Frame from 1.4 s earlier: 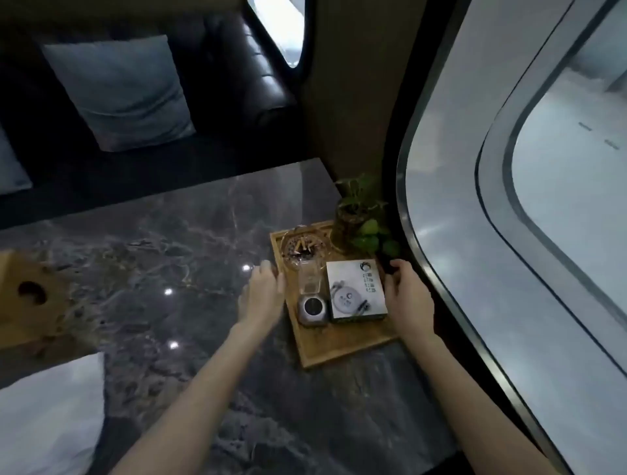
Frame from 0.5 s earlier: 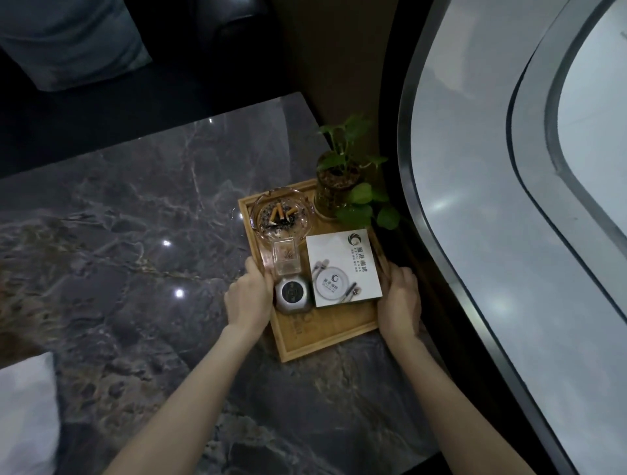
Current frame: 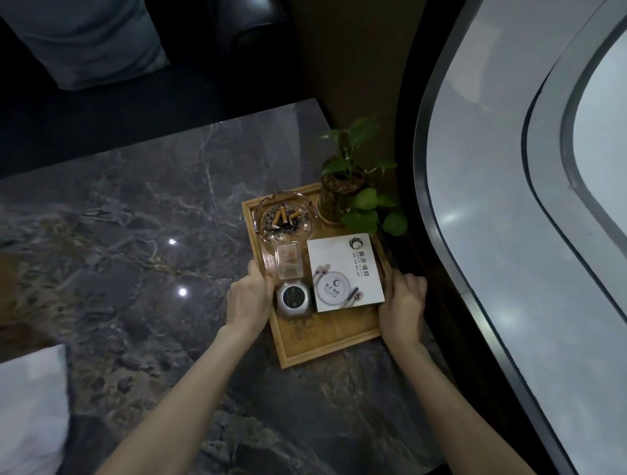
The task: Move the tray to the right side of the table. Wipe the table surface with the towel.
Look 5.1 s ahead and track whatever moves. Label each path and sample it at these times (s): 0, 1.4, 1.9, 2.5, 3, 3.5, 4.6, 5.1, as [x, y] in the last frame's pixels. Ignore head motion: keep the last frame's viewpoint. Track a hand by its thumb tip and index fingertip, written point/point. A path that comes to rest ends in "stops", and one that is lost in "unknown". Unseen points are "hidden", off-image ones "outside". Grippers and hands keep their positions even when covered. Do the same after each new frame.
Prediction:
wooden tray with plant and small items: [315, 272] [149, 332] [149, 329] stops
white folded towel: [29, 411] [29, 411] [29, 411] [29, 411] [40, 411] [43, 410] [207, 373] [320, 319]
left hand: [267, 269]/[261, 273] [80, 335]/[81, 339] [77, 334]/[80, 334] outside [1, 452]/outside outside [112, 412]/[147, 372] [303, 321]/[313, 288]
right hand: [393, 285]/[389, 276] [229, 334]/[233, 325] [223, 338]/[231, 327] [110, 349]/[127, 338] [37, 388]/[24, 343] [33, 393]/[34, 378] [222, 338]/[198, 334] [344, 296]/[306, 300]

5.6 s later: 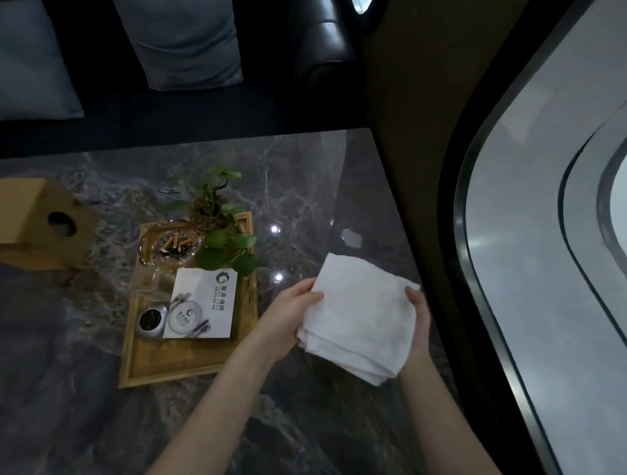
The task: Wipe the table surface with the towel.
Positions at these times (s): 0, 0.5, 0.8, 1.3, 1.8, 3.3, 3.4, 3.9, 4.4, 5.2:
white folded towel: [361, 317] [416, 245] [377, 251] [361, 248] [328, 252] [315, 242] [313, 247] [314, 281] [324, 308] [267, 373]
left hand: [323, 291]/[332, 281] [287, 283]/[275, 257] [286, 283]/[273, 259] [284, 283]/[272, 259] [284, 282]/[265, 256] [283, 281]/[264, 256] [284, 280]/[265, 255] [289, 280]/[268, 256] [285, 302]/[277, 281] [201, 317]/[230, 301]
right hand: [400, 286]/[375, 279] [419, 220]/[408, 221] [362, 215]/[361, 220] [336, 226]/[360, 206] [283, 257]/[308, 223] [272, 259]/[284, 220] [271, 270]/[279, 231] [275, 323]/[275, 269] [281, 331]/[275, 300] [304, 311]/[261, 336]

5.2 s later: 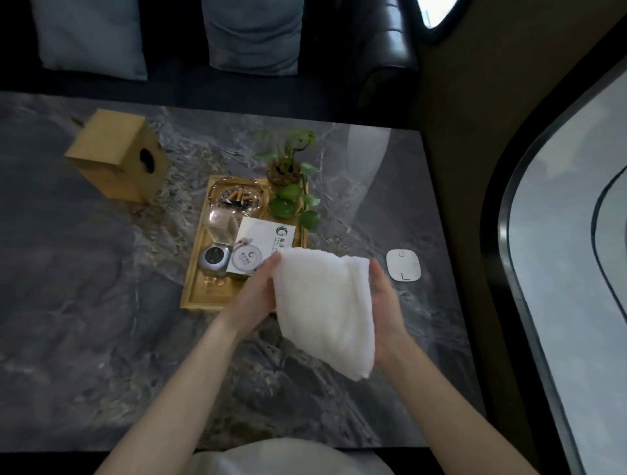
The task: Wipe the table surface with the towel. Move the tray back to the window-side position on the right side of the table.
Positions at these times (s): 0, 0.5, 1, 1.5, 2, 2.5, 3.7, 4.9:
white folded towel: [325, 309] [177, 305] [137, 285] [146, 282] [142, 280] [124, 280] stops
left hand: [283, 247]/[299, 245] [102, 277]/[129, 264] [73, 258]/[93, 249] [80, 261]/[87, 252] [88, 277]/[83, 250] [142, 231]/[154, 244] [203, 232]/[201, 237] [203, 229]/[203, 241]
right hand: [367, 261]/[333, 271] [210, 234]/[170, 246] [132, 256]/[132, 248] [151, 247]/[165, 232] [119, 277]/[147, 244] [190, 221]/[193, 227] [301, 255]/[306, 259] [302, 249]/[297, 263]

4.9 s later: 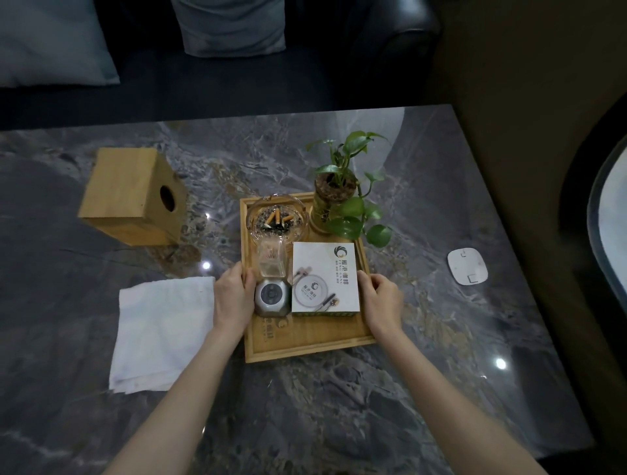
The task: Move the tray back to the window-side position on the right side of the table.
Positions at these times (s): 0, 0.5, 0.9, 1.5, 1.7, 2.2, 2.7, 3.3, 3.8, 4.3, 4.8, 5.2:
wooden tray with plant and small items: [305, 275] [357, 261] [424, 248] [437, 249] [438, 252] [435, 250] [431, 250] [448, 242] [442, 239] [440, 233] [443, 222] [441, 222]
left hand: [249, 267]/[252, 280] [304, 254]/[304, 265] [382, 240]/[382, 250] [408, 237]/[411, 248] [410, 239]/[414, 249] [415, 232]/[405, 245] [409, 236]/[398, 247] [464, 291]/[450, 261] [471, 345]/[442, 307] [474, 332]/[443, 298] [480, 317]/[452, 284] [483, 316]/[451, 285]
right hand: [362, 271]/[357, 286] [427, 263]/[417, 278] [504, 250]/[503, 270] [519, 244]/[509, 257] [519, 246]/[508, 258] [518, 246]/[513, 258] [515, 249]/[512, 259] [522, 286]/[526, 261] [497, 341]/[495, 302] [489, 327]/[489, 295] [503, 314]/[503, 278] [507, 311]/[496, 276]

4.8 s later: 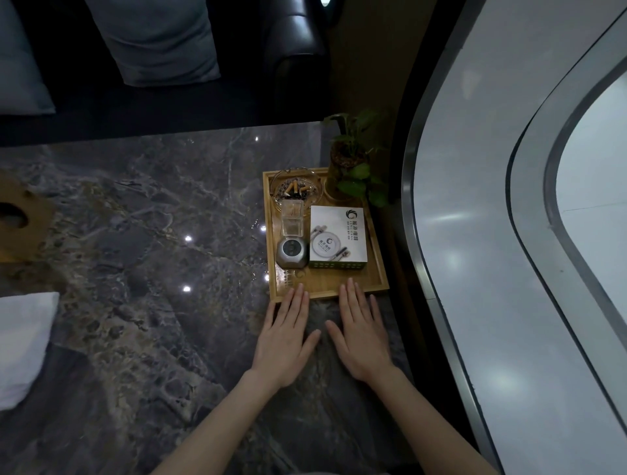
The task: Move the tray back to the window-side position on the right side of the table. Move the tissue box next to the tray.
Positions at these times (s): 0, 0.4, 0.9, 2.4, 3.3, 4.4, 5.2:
wooden tissue box: [22, 217] [22, 217] [22, 217] [22, 217] [22, 212] [145, 234] [311, 340]
left hand: [317, 324]/[301, 291] [320, 323]/[301, 293] [322, 330]/[305, 296] outside outside [86, 290]/[31, 217] [280, 353]/[263, 289]
right hand: [329, 319]/[346, 283] [336, 316]/[345, 282] [339, 317]/[346, 285] [32, 190]/[39, 174] [12, 202]/[13, 176] [123, 218]/[147, 218] [345, 302]/[326, 308]

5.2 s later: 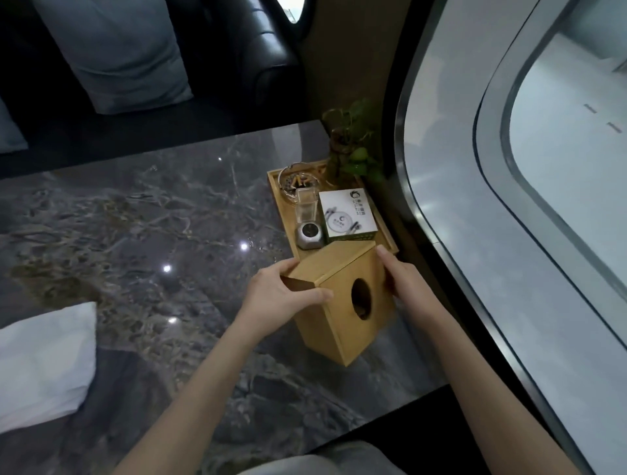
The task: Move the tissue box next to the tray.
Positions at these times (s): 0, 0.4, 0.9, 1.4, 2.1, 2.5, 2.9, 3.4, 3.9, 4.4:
wooden tissue box: [343, 299] [385, 321] [393, 318] [384, 310] [383, 312] [385, 306] [393, 288] [402, 277] [404, 278] [415, 293]
left hand: [333, 294]/[302, 254] [365, 302]/[345, 290] [358, 283]/[344, 284] [348, 284]/[337, 285] [387, 352]/[354, 293] [389, 341]/[357, 286] [396, 323]/[364, 269] [400, 314]/[373, 261] [401, 312]/[374, 259] [367, 210]/[369, 217]
right hand: [375, 248]/[359, 259] [404, 264]/[394, 294] [411, 267]/[419, 301] [398, 260]/[394, 292] [393, 330]/[400, 294] [396, 327]/[403, 288] [405, 307]/[408, 272] [408, 291]/[410, 264] [408, 289]/[411, 263] [397, 204]/[385, 201]

